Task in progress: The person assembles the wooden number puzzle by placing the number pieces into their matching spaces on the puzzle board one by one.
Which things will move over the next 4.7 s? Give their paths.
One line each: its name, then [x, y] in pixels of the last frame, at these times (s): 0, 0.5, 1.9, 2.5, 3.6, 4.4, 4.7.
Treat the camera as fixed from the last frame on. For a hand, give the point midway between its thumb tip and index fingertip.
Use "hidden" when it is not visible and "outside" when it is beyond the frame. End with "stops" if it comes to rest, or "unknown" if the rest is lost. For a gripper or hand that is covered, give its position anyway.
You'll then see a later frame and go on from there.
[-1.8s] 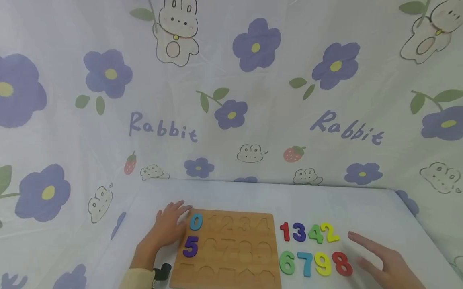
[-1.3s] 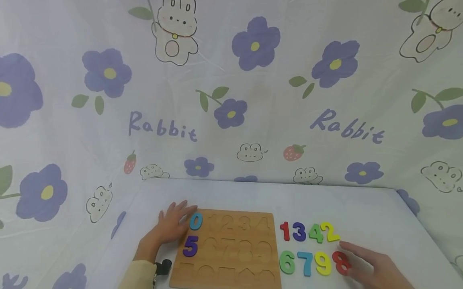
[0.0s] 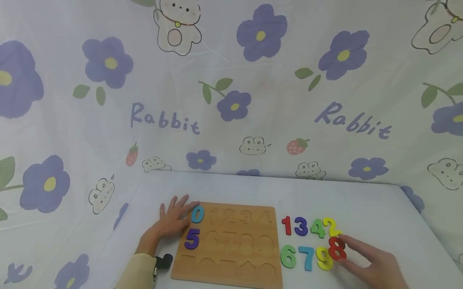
red number 8 piece: [337, 248] [307, 234] [250, 241] [246, 244] stops
right hand: [331, 239] [305, 225] [251, 230] [245, 234] [292, 232] [321, 243] [320, 244]

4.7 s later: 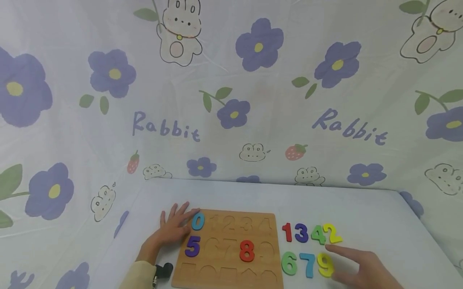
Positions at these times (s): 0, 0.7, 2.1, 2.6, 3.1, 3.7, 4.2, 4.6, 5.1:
yellow number 9 piece: [325, 265] [325, 265] [308, 247] [288, 243] [272, 247] [267, 252] stops
right hand: [321, 249] [317, 254] [305, 238] [285, 234] [271, 236] [266, 243] [265, 243] [267, 241] [289, 240]

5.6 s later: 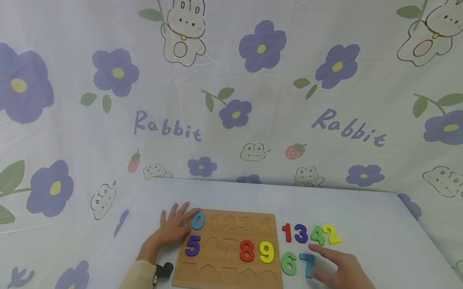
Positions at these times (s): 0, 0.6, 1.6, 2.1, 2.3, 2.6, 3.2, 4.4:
blue number 7 piece: [308, 264] [307, 264] [295, 244] [268, 236] [259, 234] [247, 233] [235, 241] [231, 248]
right hand: [304, 248] [301, 254] [292, 237] [267, 227] [259, 226] [246, 226] [234, 232] [243, 233]

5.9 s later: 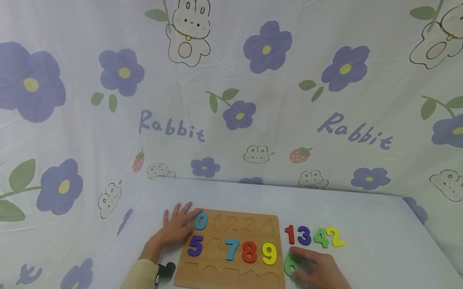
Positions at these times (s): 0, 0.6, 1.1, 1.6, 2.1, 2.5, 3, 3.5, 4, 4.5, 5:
green number 6 piece: [292, 265] [291, 266] [285, 254] [257, 240] [231, 234] [217, 240] [213, 246] stops
right hand: [286, 252] [286, 254] [283, 243] [258, 230] [233, 224] [220, 229] [215, 234] [216, 237] [216, 237] [232, 236] [288, 236]

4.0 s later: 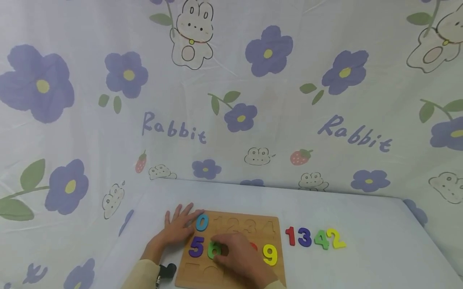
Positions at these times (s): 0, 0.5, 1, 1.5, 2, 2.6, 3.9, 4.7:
yellow number 2 piece: [336, 238] [336, 238] [336, 238] [336, 238] [335, 238] [334, 237] [314, 227] [259, 213]
right hand: [217, 239] [233, 237] [289, 238] [328, 232] [331, 229] [326, 227] [308, 218] [260, 206]

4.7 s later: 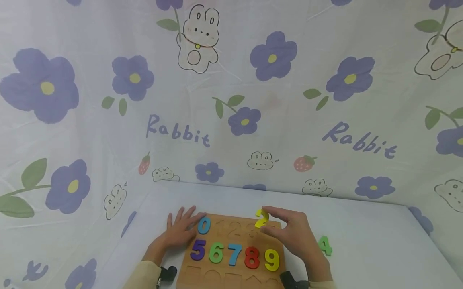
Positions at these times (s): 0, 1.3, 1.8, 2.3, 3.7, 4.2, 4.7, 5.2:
yellow number 2 piece: [262, 218] [233, 228] stops
right hand: [262, 210] [235, 220] [234, 221] [236, 221] [316, 235] [319, 238] [318, 239] [316, 231]

